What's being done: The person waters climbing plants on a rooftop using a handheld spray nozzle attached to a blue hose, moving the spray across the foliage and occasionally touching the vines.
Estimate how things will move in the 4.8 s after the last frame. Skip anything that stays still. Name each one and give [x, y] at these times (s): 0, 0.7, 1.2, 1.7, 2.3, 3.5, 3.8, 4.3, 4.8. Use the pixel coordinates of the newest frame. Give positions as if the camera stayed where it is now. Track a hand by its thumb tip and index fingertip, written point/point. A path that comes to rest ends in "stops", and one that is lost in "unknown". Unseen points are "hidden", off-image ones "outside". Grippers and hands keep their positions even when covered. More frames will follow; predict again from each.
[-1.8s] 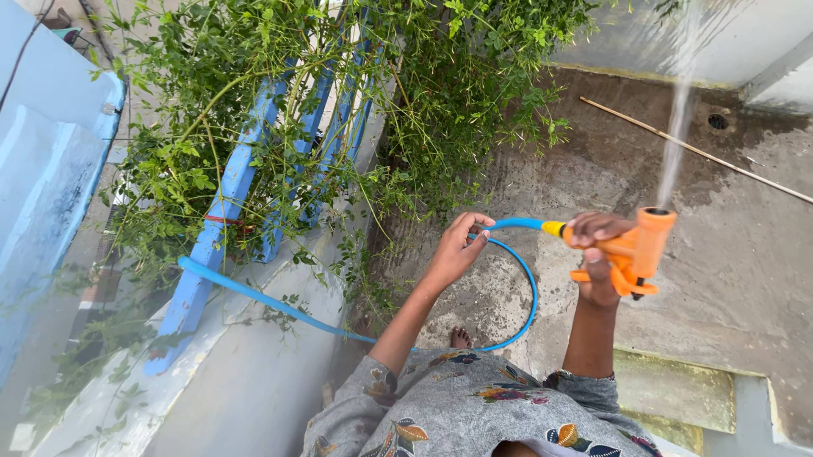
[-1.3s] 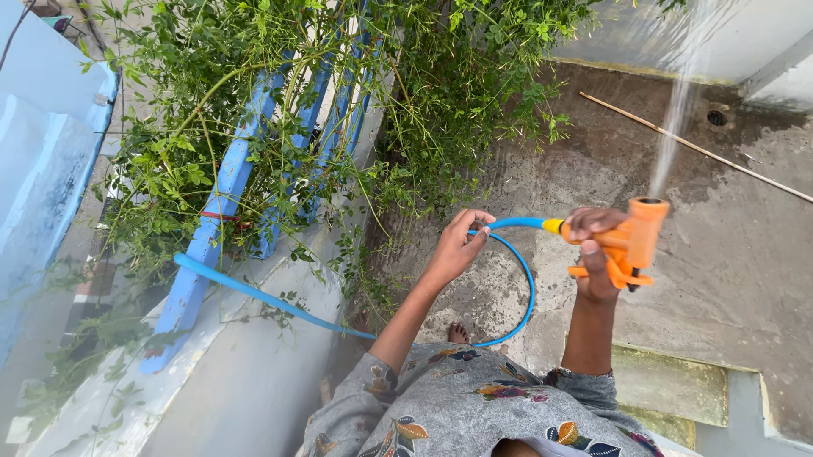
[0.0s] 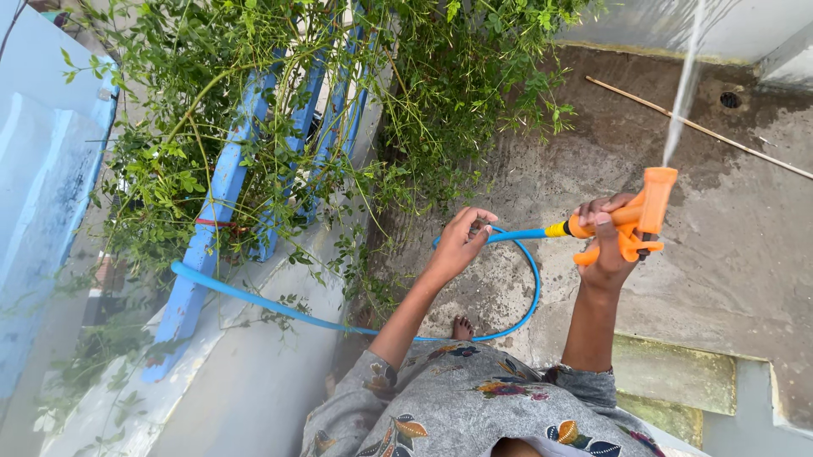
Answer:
orange spray nozzle: [638, 216] [614, 208] [533, 215] [627, 196] [559, 194] [572, 195] [568, 195] [591, 202] [603, 190]
blue garden hose: [509, 330] [515, 332] [523, 341] [520, 338] [517, 333] stops
right hand: [600, 215]/[616, 207] [577, 212]/[586, 204] [508, 238]/[510, 226] [594, 198]/[605, 192] [540, 201]/[541, 199] [550, 204]/[552, 202] [544, 206]/[546, 203] [570, 227]/[570, 215] [569, 200]/[578, 195]

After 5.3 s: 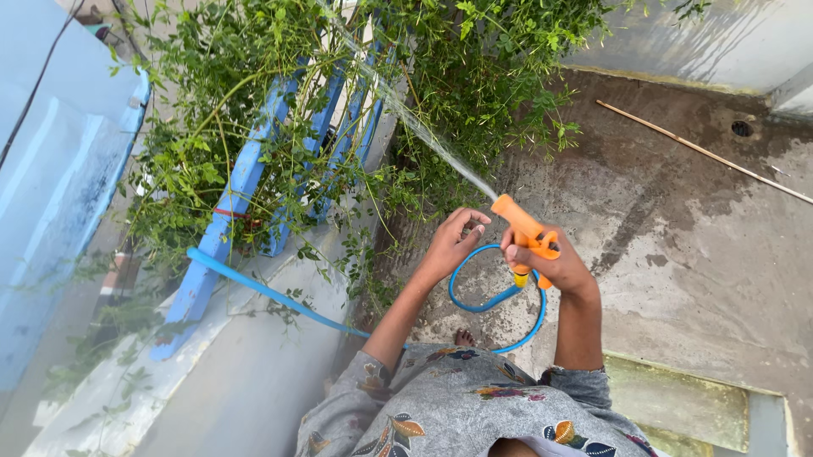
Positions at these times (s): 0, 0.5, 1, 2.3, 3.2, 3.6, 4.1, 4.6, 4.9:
orange spray nozzle: [525, 227] [504, 209] [383, 291] [359, 300] [331, 352] [355, 307] [367, 293] [343, 350] [371, 290]
blue garden hose: [518, 344] [476, 343] [429, 367] [362, 366] [329, 370] [356, 373] [355, 376] [338, 362] [362, 369]
left hand: [482, 231]/[485, 220] [426, 237]/[428, 227] [343, 262]/[344, 251] [272, 264]/[230, 239] [277, 264]/[230, 237] stops
right hand: [509, 252]/[505, 246] [482, 226]/[484, 217] [380, 318]/[380, 311] [353, 322]/[356, 318] [339, 372]/[338, 364] [352, 331]/[355, 326] [364, 319]/[364, 313] [349, 370]/[351, 361] [369, 315]/[368, 310]

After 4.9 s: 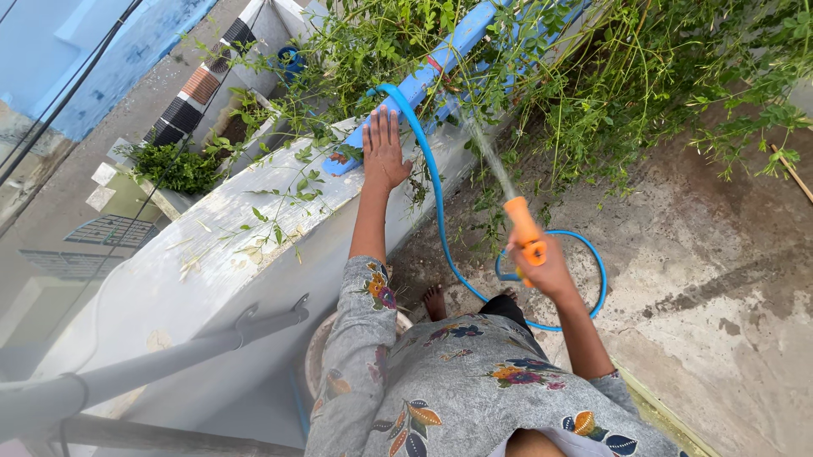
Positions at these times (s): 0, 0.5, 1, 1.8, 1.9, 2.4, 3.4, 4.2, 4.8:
orange spray nozzle: [525, 228] [495, 250] [503, 250] [529, 244] [506, 258] [602, 233] [604, 237] [505, 271] [610, 240]
right hand: [510, 249]/[511, 245] [483, 268]/[486, 267] [488, 268]/[490, 265] [512, 261]/[514, 254] [492, 276]/[495, 267] [570, 239]/[581, 233] [564, 243]/[573, 235] [501, 294]/[498, 285] [576, 242]/[589, 234]

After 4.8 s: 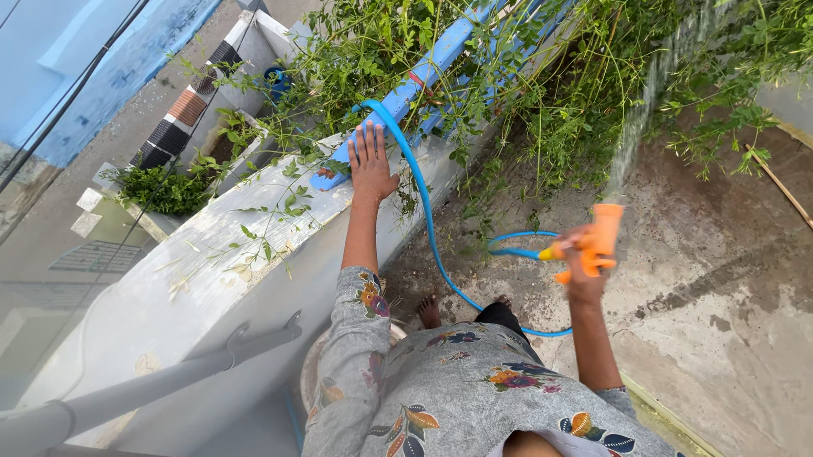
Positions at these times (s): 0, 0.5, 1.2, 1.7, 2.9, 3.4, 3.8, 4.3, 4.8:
orange spray nozzle: [598, 240] [502, 269] [622, 222] [680, 214] [722, 203] [603, 203] [605, 192] [574, 184] [611, 194]
blue garden hose: [470, 302] [471, 301] [470, 298] [557, 320] [620, 313] [538, 295] [513, 263] [468, 224] [465, 223]
left hand: [396, 176]/[375, 126] [398, 178]/[376, 127] [374, 180]/[348, 131] [366, 178]/[335, 131] [366, 157]/[329, 124] [445, 98]/[436, 68] [483, 103]/[485, 82] [481, 100]/[490, 78] [440, 100]/[442, 71]
right hand: [565, 243]/[577, 235] [488, 290]/[490, 283] [586, 231]/[595, 222] [633, 215]/[652, 209] [679, 212]/[692, 203] [582, 209]/[588, 211] [573, 188]/[579, 189] [536, 181]/[545, 177] [573, 182]/[585, 179]

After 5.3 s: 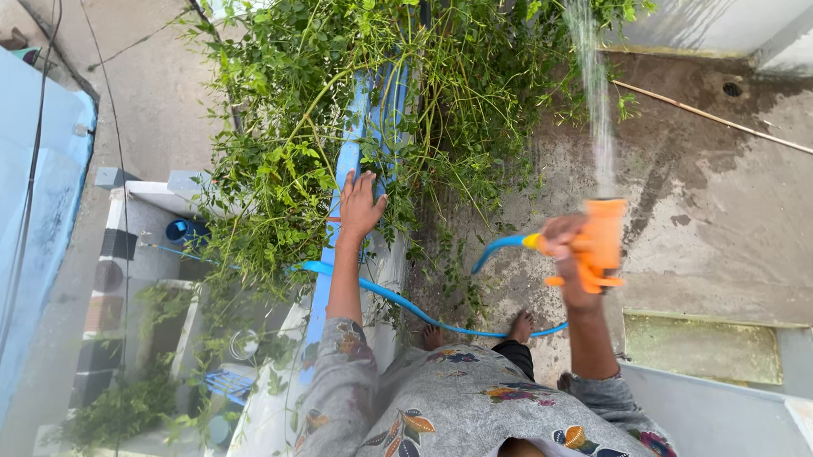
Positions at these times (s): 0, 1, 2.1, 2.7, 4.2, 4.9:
orange spray nozzle: [598, 242] [566, 219] [534, 237] [593, 210] [517, 228] [644, 227]
left hand: [383, 198]/[371, 174] [395, 199]/[384, 178] [395, 201]/[384, 180] [396, 204]/[386, 184] stops
right hand: [553, 248]/[563, 237] [535, 232]/[540, 223] [519, 251]/[523, 250] [565, 219]/[570, 213] [499, 245]/[504, 240] [603, 221]/[617, 217]

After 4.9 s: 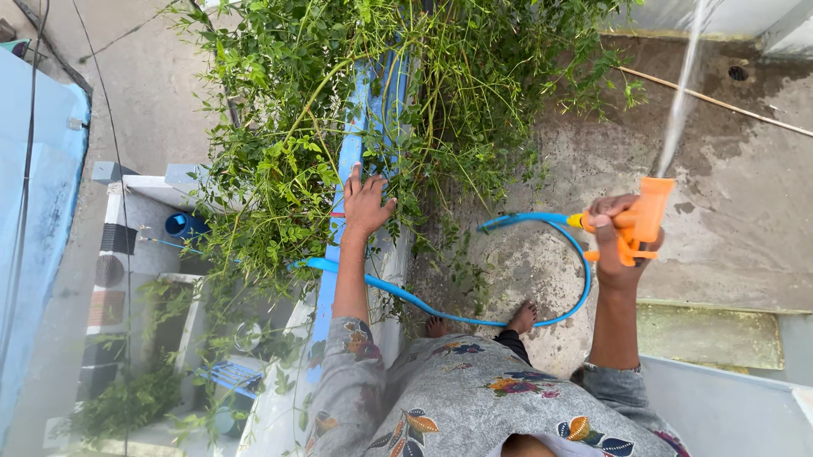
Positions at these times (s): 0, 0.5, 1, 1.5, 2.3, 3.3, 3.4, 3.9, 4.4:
orange spray nozzle: [642, 221] [564, 216] [514, 222] [546, 234] [573, 223] [597, 231] [629, 228] [571, 233] [535, 244]
right hand: [601, 215]/[615, 212] [538, 226]/[544, 220] [496, 234]/[504, 227] [533, 251]/[535, 246] [541, 236]/[547, 229] [556, 235]/[565, 229] [579, 228]/[591, 222] [544, 244]/[548, 240] [515, 258]/[520, 252]

